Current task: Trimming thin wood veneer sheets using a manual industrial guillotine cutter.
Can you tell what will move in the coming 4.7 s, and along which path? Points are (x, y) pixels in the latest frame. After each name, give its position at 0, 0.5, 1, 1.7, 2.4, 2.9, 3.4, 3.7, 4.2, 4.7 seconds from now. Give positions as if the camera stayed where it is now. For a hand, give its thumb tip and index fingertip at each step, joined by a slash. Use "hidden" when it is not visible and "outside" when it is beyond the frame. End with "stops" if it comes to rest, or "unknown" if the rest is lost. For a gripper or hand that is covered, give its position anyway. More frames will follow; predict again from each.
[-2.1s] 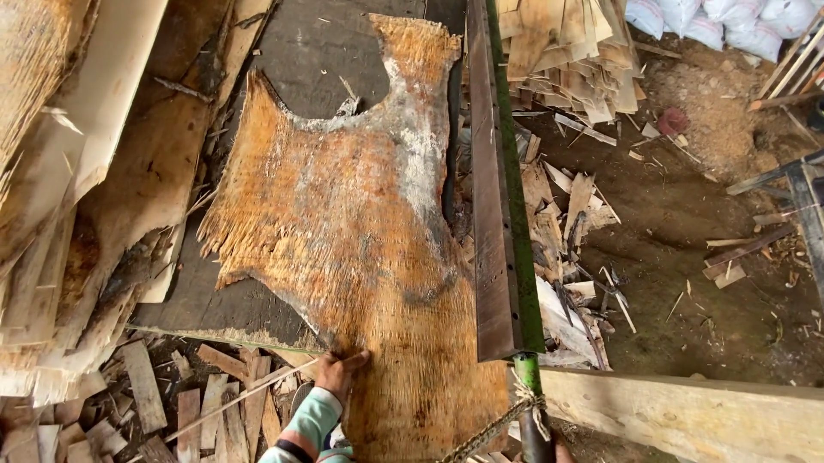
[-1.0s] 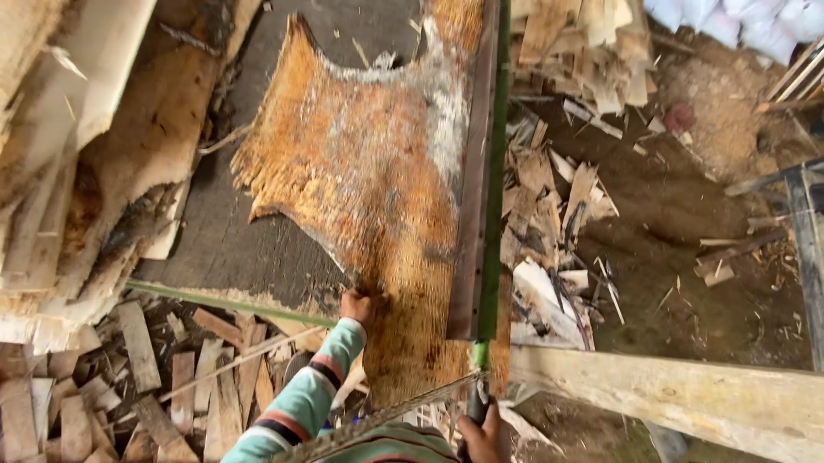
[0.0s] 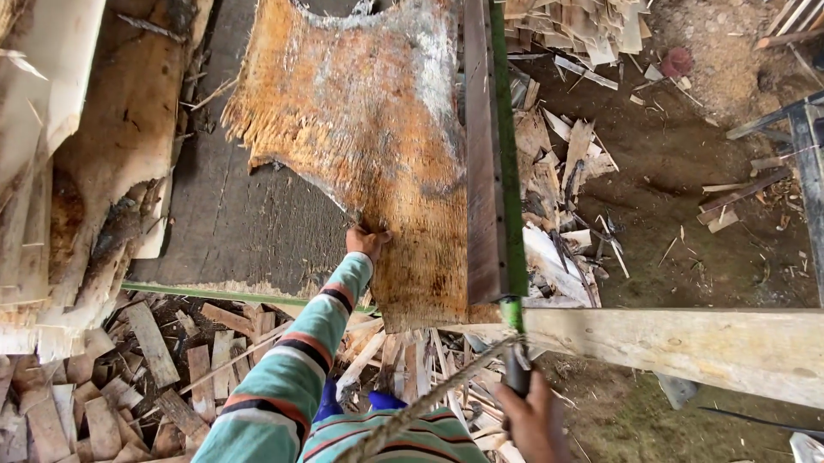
large irregular veneer sheet: (409, 141) (417, 143) (418, 139) (426, 147) (424, 143) (424, 147) (417, 146) (421, 145) (413, 153) (411, 143)
green guillotine blade lever with black handle: (492, 129) (498, 147) (493, 152) (501, 166) (514, 139) stops
small pointed orange veneer offcut: hidden hidden hidden hidden (464, 329) (450, 331) (512, 348) (562, 160) (237, 56) (237, 56)
left hand: (391, 233)/(384, 229) (393, 230)/(385, 227) (386, 225)/(381, 224) (396, 229)/(389, 232) (396, 229)/(383, 235) (394, 233)/(382, 236) (388, 230)/(369, 226) (396, 267)/(370, 240) (420, 296)/(397, 254) (400, 275)/(383, 243)
right hand: (499, 384)/(510, 371) (487, 379)/(500, 366) (475, 371)/(489, 363) (474, 378)/(494, 365) (490, 341)/(492, 333) (485, 396)/(480, 398) (532, 438)/(536, 434) (595, 299)/(597, 293) (507, 230)/(509, 198) unknown

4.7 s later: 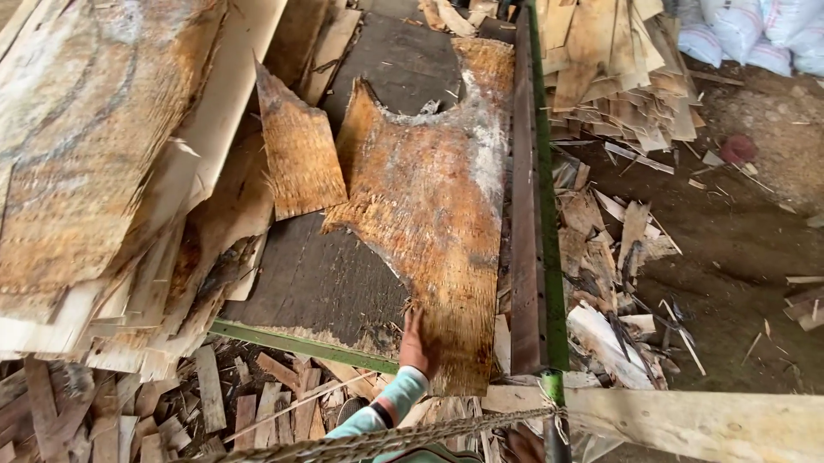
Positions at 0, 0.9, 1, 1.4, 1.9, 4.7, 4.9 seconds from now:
large irregular veneer sheet: (451, 216) (469, 209) (465, 211) (454, 212) (450, 223) (368, 202) (369, 217)
left hand: (440, 338)/(424, 306) (415, 295)/(409, 286) (410, 282)/(407, 276) (402, 282)/(392, 275) (396, 308)/(388, 299) (303, 306)/(313, 284) (308, 317)/(320, 284)

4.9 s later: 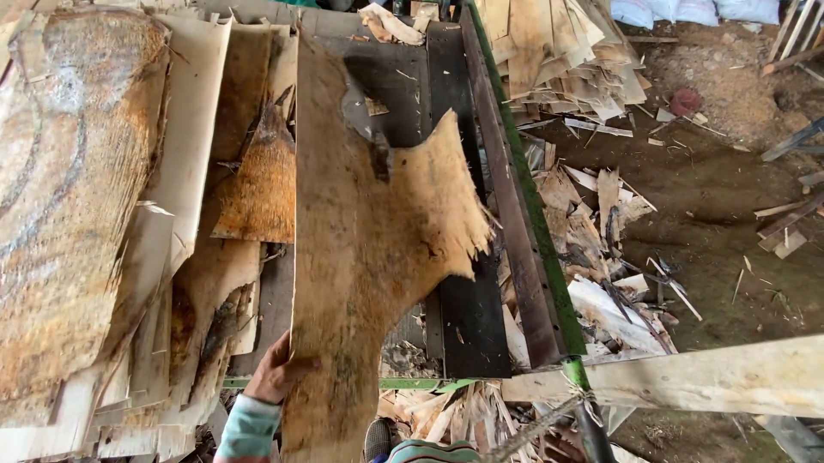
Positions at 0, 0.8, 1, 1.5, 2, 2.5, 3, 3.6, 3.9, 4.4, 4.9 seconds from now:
large irregular veneer sheet: (341, 244) (366, 269) (382, 248) (420, 250) (447, 252) (442, 249) (435, 236) (431, 230) (435, 213) stops
green guillotine blade lever with black handle: (518, 193) (521, 189) (531, 188) (523, 197) (508, 204) (499, 197) (479, 195) (464, 201) (474, 190) stops
left hand: (300, 363)/(306, 324) (337, 405)/(327, 349) (356, 407)/(342, 355) (381, 389)/(394, 364) (403, 384)/(408, 367) (428, 389)/(414, 359) (427, 354)/(412, 330) (426, 343)/(414, 321) (424, 295)/(415, 274) (427, 278)/(414, 259) (427, 278)/(414, 261)

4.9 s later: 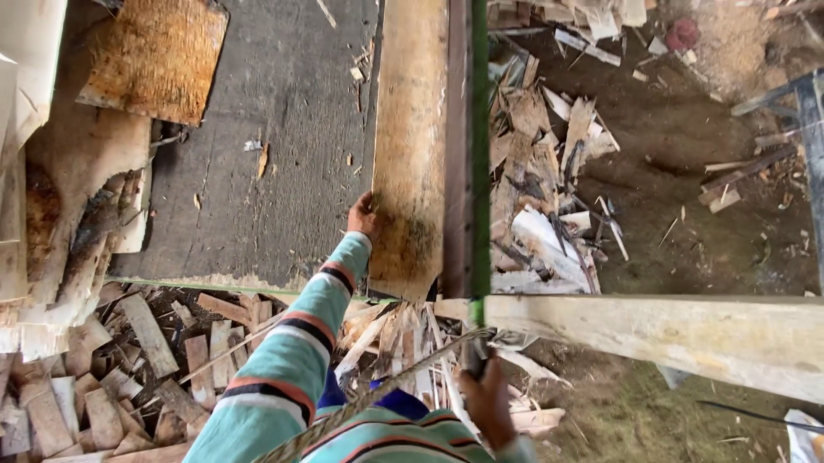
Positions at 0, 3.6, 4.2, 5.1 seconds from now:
large irregular veneer sheet: (411, 129) outside hidden hidden
green guillotine blade lever with black handle: (466, 122) (505, 110) stops
left hand: (389, 209)/(378, 186) (33, 386)/(19, 360) outside outside
right hand: (466, 370)/(478, 351) (309, 432)/(308, 372) outside (422, 430)/(417, 412)

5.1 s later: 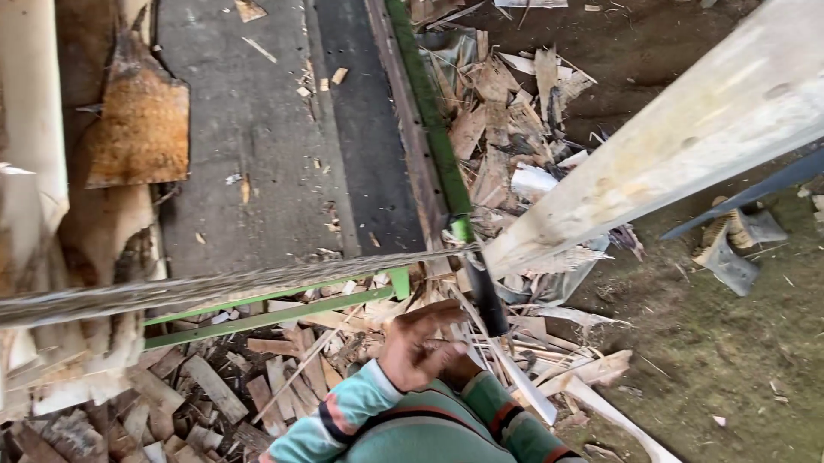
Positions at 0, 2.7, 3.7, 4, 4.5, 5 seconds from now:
green guillotine blade lever with black handle: (415, 96) (415, 96) (415, 96) (415, 96) (415, 96) (409, 69)
jagged veneer offcut with long thin tip: hidden (464, 77) outside outside outside (185, 144)
right hand: (429, 365)/(424, 355) (491, 63)/(493, 66) outside outside (471, 175)/(471, 166) (470, 229)/(474, 225)

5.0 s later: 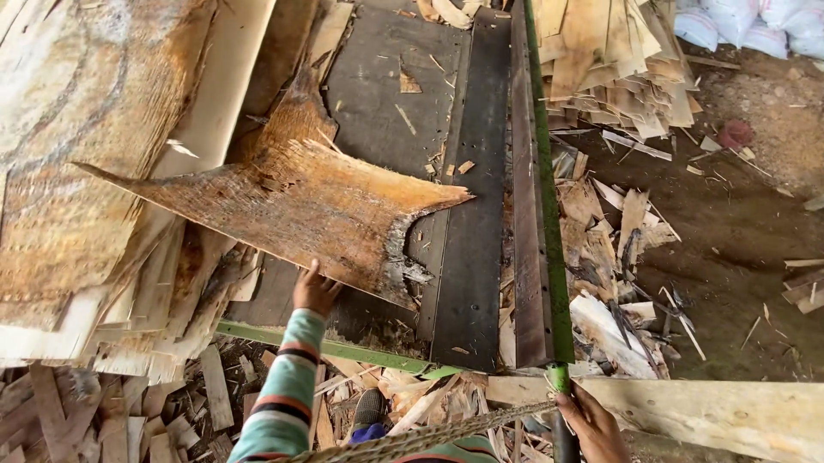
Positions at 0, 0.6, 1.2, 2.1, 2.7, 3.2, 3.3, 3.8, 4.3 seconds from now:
green guillotine blade lever with black handle: (537, 193) (534, 193) (535, 193) (524, 198) (514, 199) (520, 200) (521, 200) (527, 209) (536, 220)
jagged veneer offcut with long thin tip: (309, 212) (317, 167) (373, 231) (397, 251) (408, 240) (409, 241) (409, 242) (418, 247) (418, 247)
left hand: (314, 260)/(319, 259) (320, 240)/(312, 221) (324, 272)/(327, 261) (413, 297)/(415, 297) (430, 279)/(429, 283) (417, 287)/(408, 288) (415, 289)/(403, 292) outside/(598, 438) outside/(605, 443)
right hand: (563, 397)/(562, 385) (536, 425)/(540, 418) (538, 428)/(544, 420) (535, 420)/(552, 397) (527, 420)/(553, 396) (533, 416)/(553, 394) (535, 417)/(555, 397) (535, 444)/(548, 418) (546, 440)/(560, 418)

